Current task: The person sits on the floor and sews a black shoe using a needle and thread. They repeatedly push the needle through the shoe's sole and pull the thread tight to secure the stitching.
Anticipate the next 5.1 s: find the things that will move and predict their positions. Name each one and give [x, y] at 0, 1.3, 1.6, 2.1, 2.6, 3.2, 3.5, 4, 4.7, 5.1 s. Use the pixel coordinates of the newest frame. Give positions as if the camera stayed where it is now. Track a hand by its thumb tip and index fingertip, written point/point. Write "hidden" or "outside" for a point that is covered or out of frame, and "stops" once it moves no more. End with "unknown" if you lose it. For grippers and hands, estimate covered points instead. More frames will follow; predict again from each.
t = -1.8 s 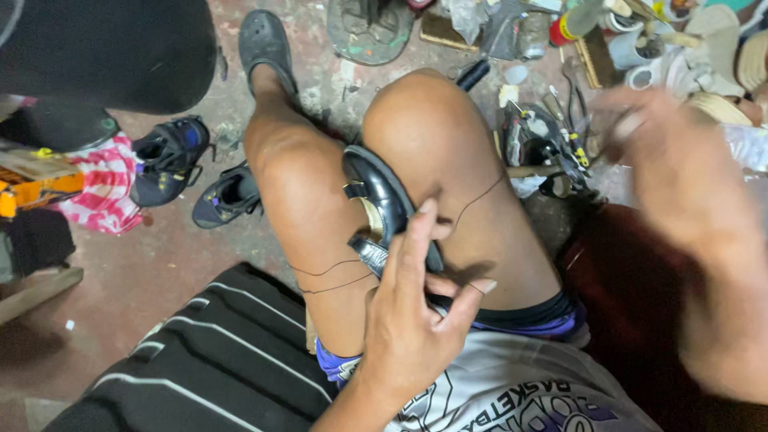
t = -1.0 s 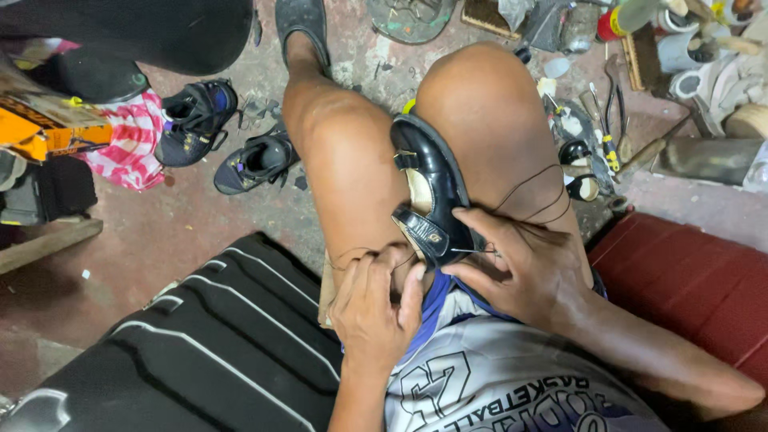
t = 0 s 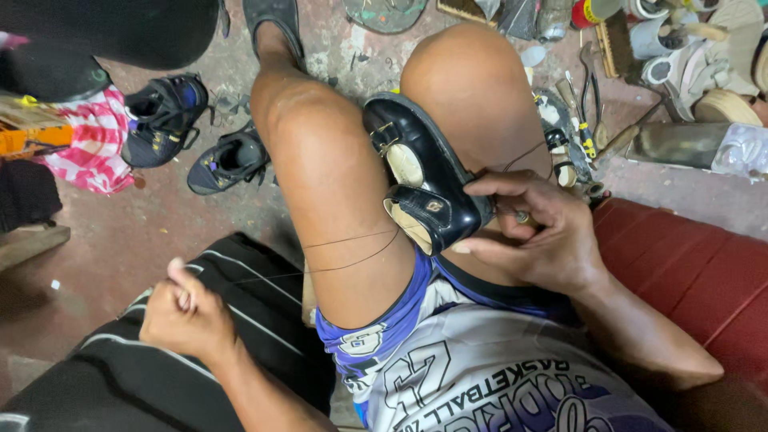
small black strap shoe: [426, 174] [428, 244] [418, 232] [408, 235] [409, 231] [416, 225] [417, 223] [418, 221] [423, 225] [428, 216]
stitching awl needle: [516, 216] [506, 267] [506, 260] [551, 256] [460, 249] [473, 234] [472, 233] [462, 239] [502, 217] [529, 203]
black sewing thread: [324, 256] [319, 248] [312, 243] [305, 248] [308, 250] [366, 255] [297, 237] [498, 194] [517, 199] [520, 189]
left hand: [176, 262]/[188, 308] [420, 268]/[436, 261] [411, 256]/[413, 256] [402, 244]/[393, 245] [383, 236]/[379, 246] [346, 218]/[349, 219] [407, 233]/[397, 218] [409, 215]/[387, 231] [407, 214]/[386, 235] [437, 259]/[415, 218]
right hand: [464, 244]/[473, 186] [477, 300]/[462, 241] [473, 286]/[462, 230] [514, 297]/[509, 200] [446, 298]/[452, 218] [450, 301]/[460, 211] [448, 302]/[456, 209] [443, 299]/[456, 210] [520, 220]/[515, 246] [517, 208]/[516, 235]

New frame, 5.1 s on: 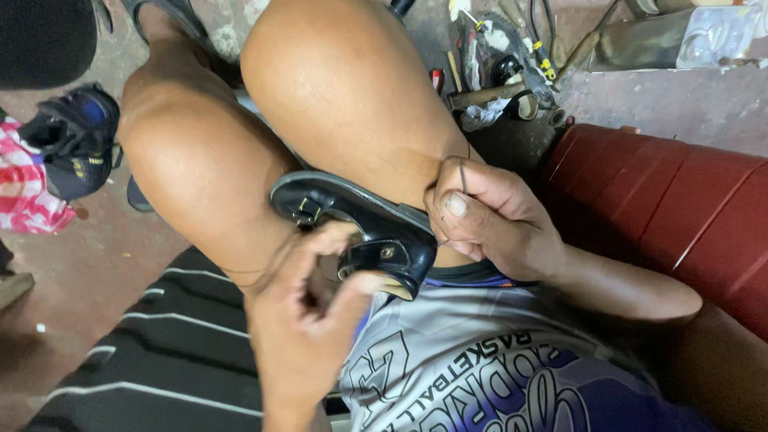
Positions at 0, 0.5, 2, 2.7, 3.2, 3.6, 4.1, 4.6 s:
small black strap shoe: [358, 228] [331, 225] [313, 203] [312, 195] [325, 207] [317, 211] [318, 234] [341, 236]
stitching awl needle: [463, 186] hidden [404, 220] [394, 230] [439, 216] [444, 211] [437, 219] [431, 227]
black sewing thread: [454, 168] [437, 196] [243, 296] [243, 296] [252, 273] [242, 267] [226, 257] [299, 285]
left hand: [380, 273]/[344, 233] [376, 267]/[365, 251] [371, 242]/[358, 234] [369, 237]/[359, 225] [117, 276]/[122, 275] [296, 255]/[305, 228] [317, 276]/[315, 257] [275, 341]/[272, 333]
right hand: [450, 196]/[459, 223] [512, 144]/[488, 145] [447, 243]/[414, 218] [407, 230]/[411, 225] [418, 219]/[426, 212] [418, 223]/[426, 212] [421, 228]/[424, 222] [435, 229]/[428, 220]

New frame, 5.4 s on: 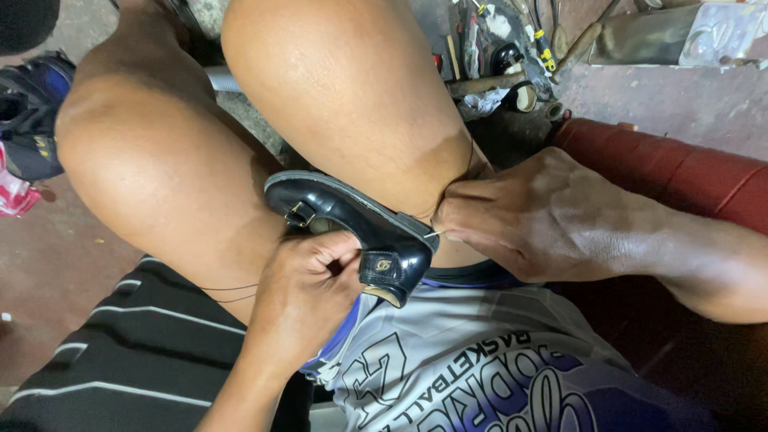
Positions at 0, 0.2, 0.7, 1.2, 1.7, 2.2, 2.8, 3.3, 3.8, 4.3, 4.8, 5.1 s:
small black strap shoe: [358, 230] [363, 240] [358, 233] [359, 236] [363, 240] [335, 220] [344, 242] [353, 226] [345, 215] [347, 216] [379, 224] [399, 208]
stitching awl needle: [437, 233] [436, 237] [427, 231] [437, 233] [480, 176] [451, 230] [452, 241] [500, 224] [484, 224] [470, 225] [457, 225] [484, 187]
black sewing thread: [230, 293] [240, 294] [248, 280] [242, 284] [442, 198] [431, 198] [421, 191] [280, 280] [303, 254] [280, 267] [293, 272] [299, 280]
left hand: [362, 257]/[346, 270] [372, 264]/[361, 276] [378, 259]/[367, 271] [365, 260]/[356, 269] [338, 269]/[343, 246] [435, 241]/[421, 227] [379, 273]/[371, 223] [449, 283]/[432, 194] [457, 269]/[391, 149] [434, 259]/[367, 152] [274, 271]/[276, 244] [365, 300]/[336, 269]
right hand: [466, 236]/[457, 223] [474, 236]/[441, 225] [460, 234]/[438, 230] [487, 191]/[468, 171] [505, 160]/[574, 113] [468, 235]/[466, 204] [450, 264]/[451, 242] [474, 253]/[468, 240] outside [483, 228]/[456, 195] [432, 276]/[415, 202] [459, 247]/[433, 187]

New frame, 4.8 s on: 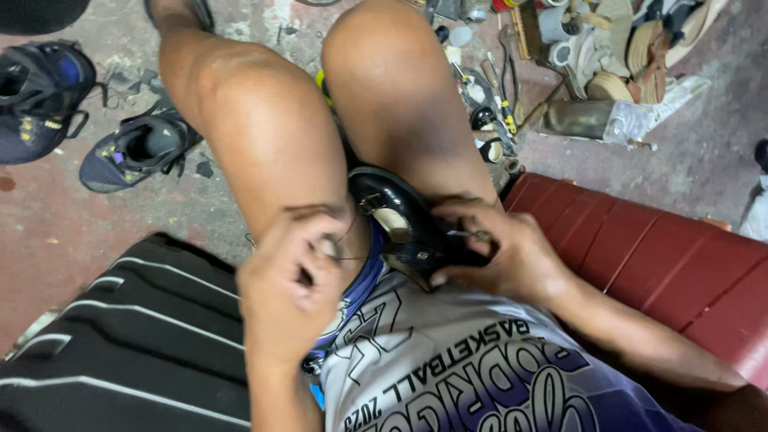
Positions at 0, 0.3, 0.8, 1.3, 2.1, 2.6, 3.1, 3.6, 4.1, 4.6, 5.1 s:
stitching awl needle: [475, 235] [495, 210] [486, 213] [483, 217] [478, 225] [448, 238] [444, 241] [448, 229] [442, 237] [470, 219] [503, 197]
black sewing thread: [342, 246] [330, 261] [326, 254] [357, 220] [295, 246] [312, 242] [336, 210] [322, 233] [498, 190] [480, 179] [327, 257]
left hand: [318, 244]/[333, 216] [389, 290]/[368, 257] [279, 328]/[273, 352] [328, 239]/[333, 227] [398, 236]/[400, 233] [393, 230]/[388, 231] [360, 236]/[356, 248] [396, 231]/[388, 221] [404, 230]/[383, 226] [404, 235]/[382, 235] [257, 284]/[268, 290]
right hand: [443, 280]/[442, 211] [465, 260]/[450, 204] [446, 252]/[440, 200] [452, 258]/[438, 204] [446, 269]/[437, 201] [462, 292]/[451, 198] [437, 290]/[437, 221] [441, 285]/[439, 215] [447, 282]/[448, 229] [472, 223]/[480, 245] [480, 219]/[492, 218]

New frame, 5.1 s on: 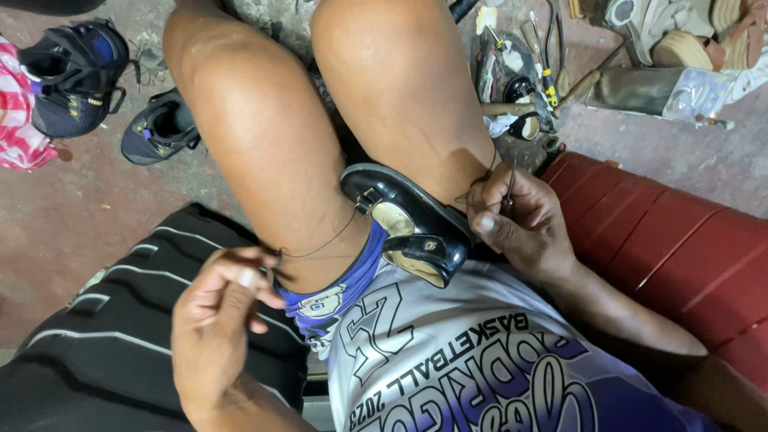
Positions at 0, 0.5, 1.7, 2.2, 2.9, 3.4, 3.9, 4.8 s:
small black strap shoe: [406, 223] [412, 218] [417, 214] [415, 214] [415, 213] stops
stitching awl needle: [509, 196] [507, 202] [484, 218] [486, 218] [487, 217] [487, 216] [486, 221] [480, 217]
black sewing thread: [318, 246] [306, 250] [282, 238] [284, 245] [320, 236] [291, 200] [300, 193] [318, 185]
left hand: [251, 267]/[262, 274] [445, 279]/[430, 228] [354, 261]/[348, 240] [385, 258]/[372, 255] [275, 288]/[273, 285] [118, 167]/[109, 173] [287, 255]/[274, 244] [301, 270]/[302, 252]
right hand: [481, 218]/[496, 217] [474, 213]/[488, 217] [433, 267]/[467, 214] [436, 263]/[469, 213] [440, 263]/[470, 212] [441, 264]/[471, 212] [440, 268]/[468, 215] [441, 254]/[462, 213]

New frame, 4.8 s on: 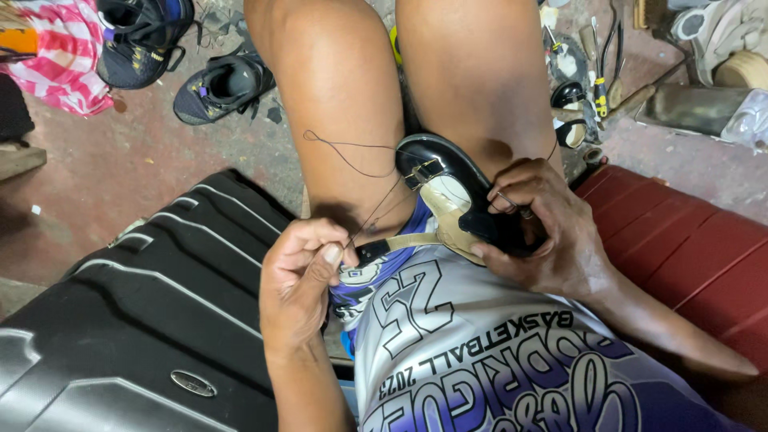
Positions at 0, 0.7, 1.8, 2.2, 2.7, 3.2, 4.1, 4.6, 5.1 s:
small black strap shoe: [456, 198] [450, 199] [459, 204] [447, 203] [448, 207] [453, 214] [416, 204] [405, 196] [411, 186]
stitching awl needle: [516, 209] [507, 208] [506, 221] [495, 220] [546, 202] [545, 207] [490, 225] [480, 225] [480, 220]
black sewing thread: [360, 168] [354, 163] [363, 162] [363, 162] [363, 165] [357, 171] [315, 167] stops
left hand: [338, 245]/[339, 229] [355, 217]/[339, 190] [456, 250]/[452, 215] [437, 274]/[426, 259] [445, 248]/[437, 240] [458, 251]/[440, 239] [429, 243]/[425, 237] [423, 231]/[426, 216] [425, 220]/[428, 200]
right hand: [472, 244]/[498, 203] [465, 248]/[491, 199] [464, 266]/[483, 210] [466, 263]/[480, 215] [512, 226]/[517, 216] [516, 226]/[521, 224] [514, 234]/[495, 212] [505, 239]/[477, 210] [504, 233]/[479, 209]

